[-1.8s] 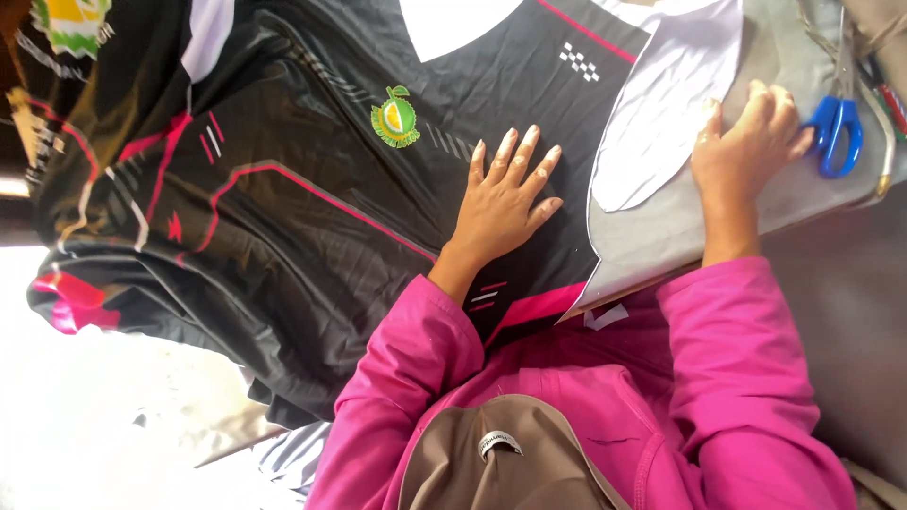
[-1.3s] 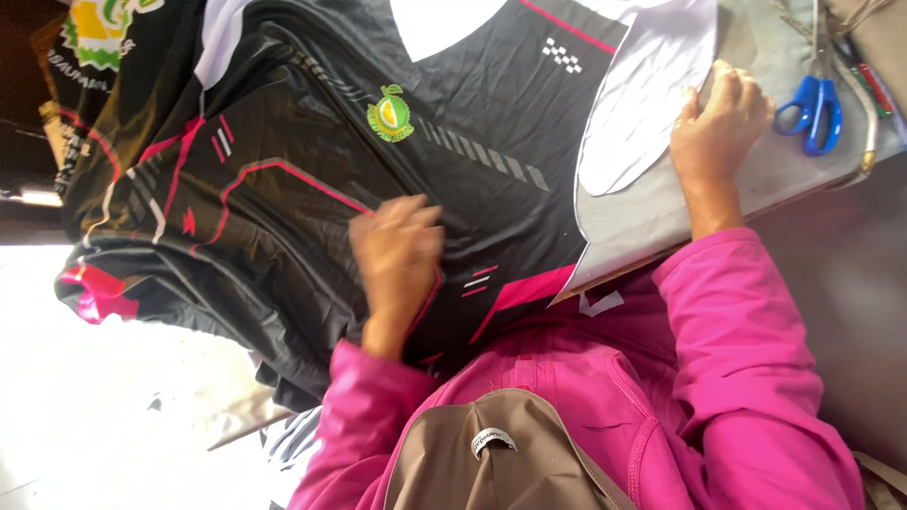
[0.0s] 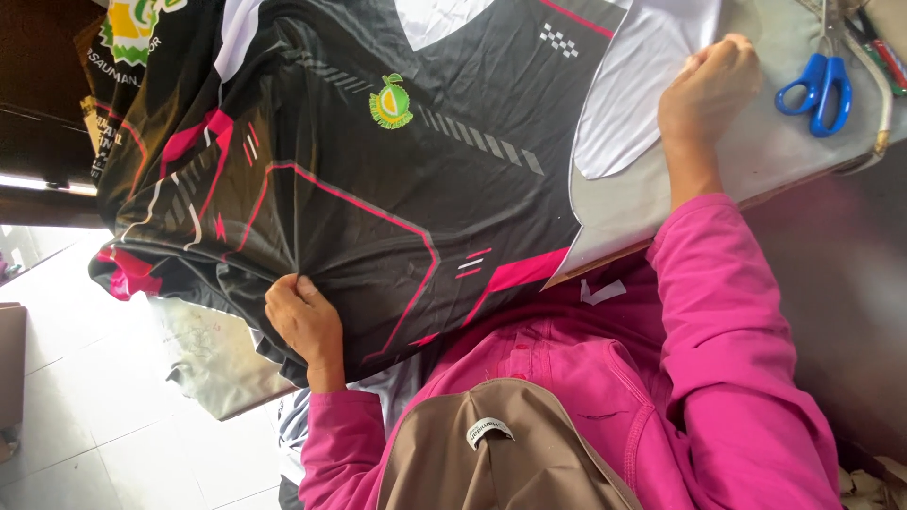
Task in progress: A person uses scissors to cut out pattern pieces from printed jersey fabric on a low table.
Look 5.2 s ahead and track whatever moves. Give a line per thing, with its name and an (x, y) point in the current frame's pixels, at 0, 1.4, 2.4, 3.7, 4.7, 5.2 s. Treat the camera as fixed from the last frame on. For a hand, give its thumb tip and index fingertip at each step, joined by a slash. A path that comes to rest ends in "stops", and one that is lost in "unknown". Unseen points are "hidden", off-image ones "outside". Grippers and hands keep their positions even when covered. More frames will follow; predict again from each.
black printed jersey fabric: (368, 177) (291, 204) (390, 198) (390, 198) (397, 186) (405, 173)
blue-handled scissors: (825, 60) (825, 60) (811, 89) (615, 304) (614, 286) (612, 268)
left hand: (300, 283)/(298, 282) (444, 78)/(445, 64) (587, 186)/(581, 139) (564, 187)/(553, 141) stops
right hand: (696, 63)/(704, 62) (669, 243)/(675, 246) (814, 114)/(816, 116) (612, 332)/(597, 340) (604, 311)/(601, 319) (604, 289)/(598, 300)

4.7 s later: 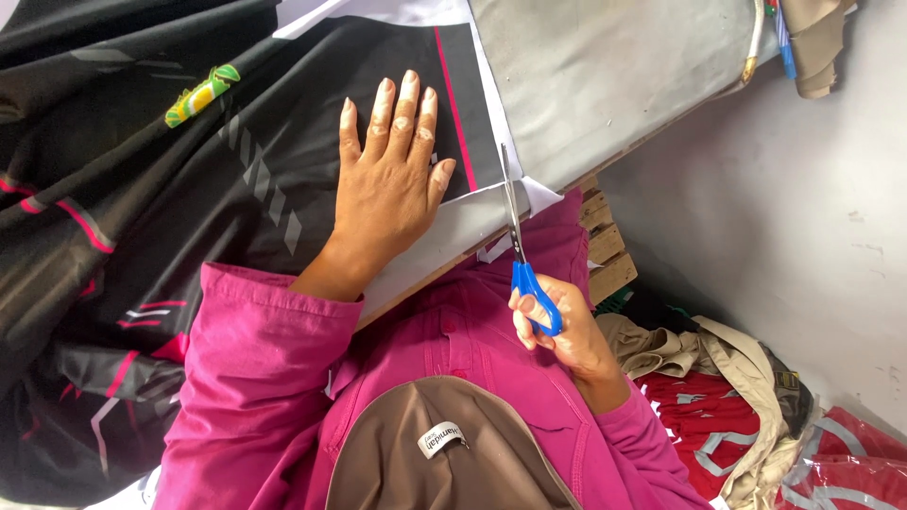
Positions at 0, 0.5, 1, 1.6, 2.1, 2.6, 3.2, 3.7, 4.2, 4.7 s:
black printed jersey fabric: (206, 191) (213, 168) (212, 165) (210, 160) (209, 166) (208, 172) (203, 177) (200, 182) stops
blue-handled scissors: (520, 261) (517, 231) (510, 213) (506, 194) (502, 183) (493, 170) (480, 153) (468, 142) (464, 133) (462, 130)
right hand: (518, 301)/(514, 306) (517, 279)/(510, 287) (514, 266)/(506, 275) (510, 249)/(506, 261) (510, 236)/(505, 251) (505, 223)/(504, 240) (502, 204)/(500, 227) (496, 192)/(497, 216) (497, 182)/(496, 209) (489, 180)/(497, 205)

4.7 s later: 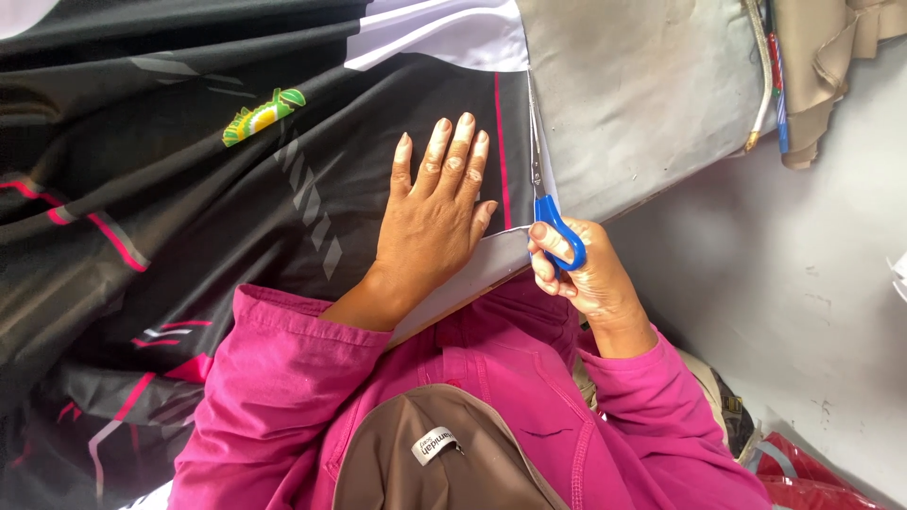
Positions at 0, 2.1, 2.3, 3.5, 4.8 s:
black printed jersey fabric: (241, 205) (408, 118) (391, 107) (345, 164) (322, 218)
blue-handled scissors: (541, 195) (760, 71) (752, 68) (546, 255) (565, 321)
left hand: (496, 202)/(486, 136) outside (180, 66)/(138, 63) (413, 262)/(396, 263) (367, 370)/(355, 365)
right hand: (533, 227)/(533, 249) (710, 86)/(709, 105) (710, 83)/(705, 98) (507, 289)/(541, 272) (528, 353)/(536, 346)

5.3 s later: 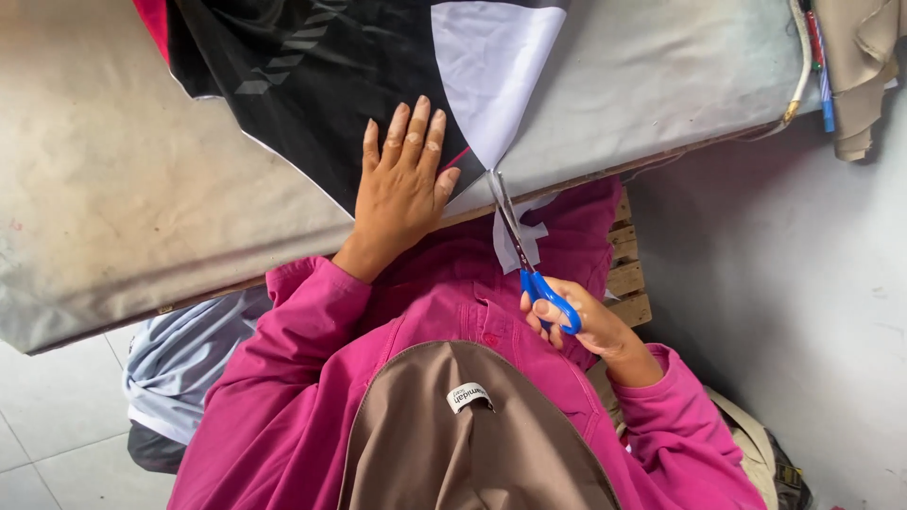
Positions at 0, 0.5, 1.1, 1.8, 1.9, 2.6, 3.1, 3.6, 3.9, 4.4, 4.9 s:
blue-handled scissors: (526, 266) (531, 250) (537, 243) (534, 232) (534, 231) (526, 219) (521, 217) (508, 206) (504, 205) (496, 202) (487, 194)
right hand: (534, 301)/(523, 306) (537, 285)/(533, 295) (538, 278)/(557, 289) (537, 268)/(557, 278) (535, 268)/(557, 277) (526, 256)/(539, 265) (520, 254)/(542, 262) (506, 243)/(528, 253) (498, 242)/(523, 253) (489, 236)/(502, 250) (478, 225)/(488, 241)

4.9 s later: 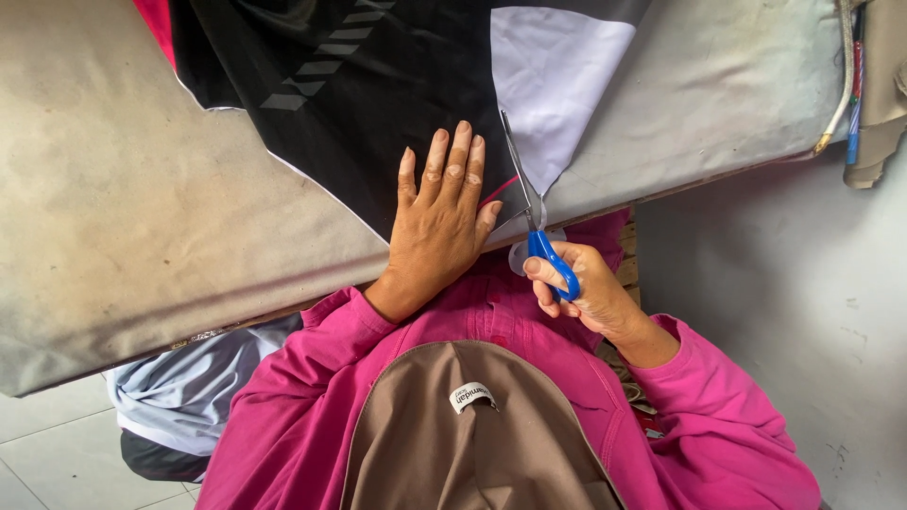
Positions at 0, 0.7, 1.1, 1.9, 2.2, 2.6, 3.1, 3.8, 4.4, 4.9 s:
black printed jersey fabric: (397, 85) (397, 83) (399, 81) (397, 82) (400, 52) (404, 33) outside (404, 42) (358, 60) (369, 109)
blue-handled scissors: (534, 228) (527, 219) (521, 208) (515, 199) (566, 215) (621, 221) (725, 57) (767, 295) (518, 231) (642, 237)
left hand: (501, 201)/(484, 141) (500, 201)/(484, 141) (498, 202)/(483, 142) (498, 204)/(484, 143) (507, 211)/(506, 152) (556, 156)/(556, 149) (566, 165)/(565, 165) (304, 23)/outside (130, 34)/(116, 9) (211, 149)/(196, 102)
right hand: (524, 262)/(531, 276) (515, 249)/(522, 267) (511, 234)/(514, 254) (503, 225)/(507, 249) (540, 249)/(544, 264) (586, 246)/(580, 253) (705, 25)/(675, 23) (693, 292)/(713, 293) (548, 234)/(554, 234) (613, 240)/(626, 230)

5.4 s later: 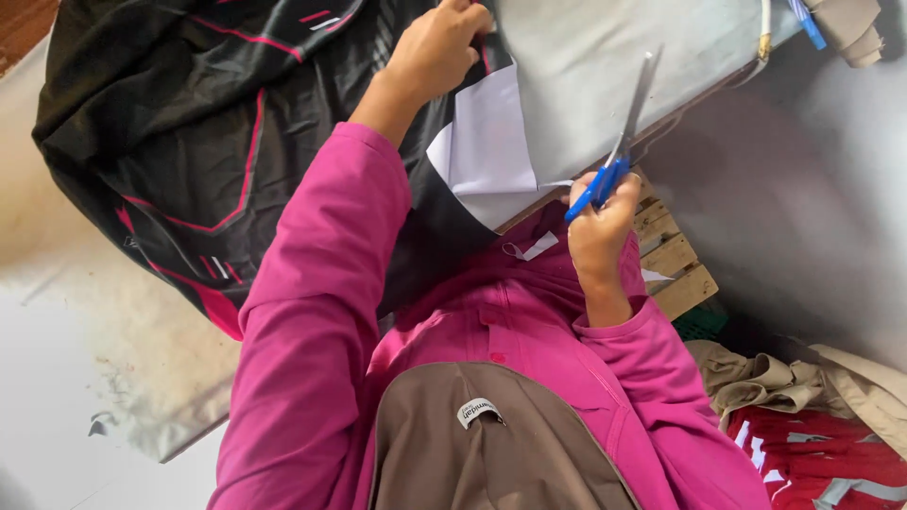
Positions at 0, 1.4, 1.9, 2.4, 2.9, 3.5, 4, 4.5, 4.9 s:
black printed jersey fabric: (276, 156) (324, 167) (322, 166) (323, 175) (324, 182) stops
blue-handled scissors: (616, 159) (563, 238) (553, 218) (537, 213) (535, 212) (524, 202) (514, 191) (508, 188) (505, 186)
left hand: (464, 49)/(473, 36) (416, 82)/(393, 40) (404, 73)/(379, 44) (406, 75)/(382, 55) stops
right hand: (586, 173)/(595, 181) (572, 274)/(578, 281) (562, 249)/(574, 262) (544, 244)/(558, 256) (537, 246)/(557, 252) (526, 235)/(552, 241) (515, 226)/(535, 232) (509, 222)/(528, 229) (505, 220)/(524, 228)

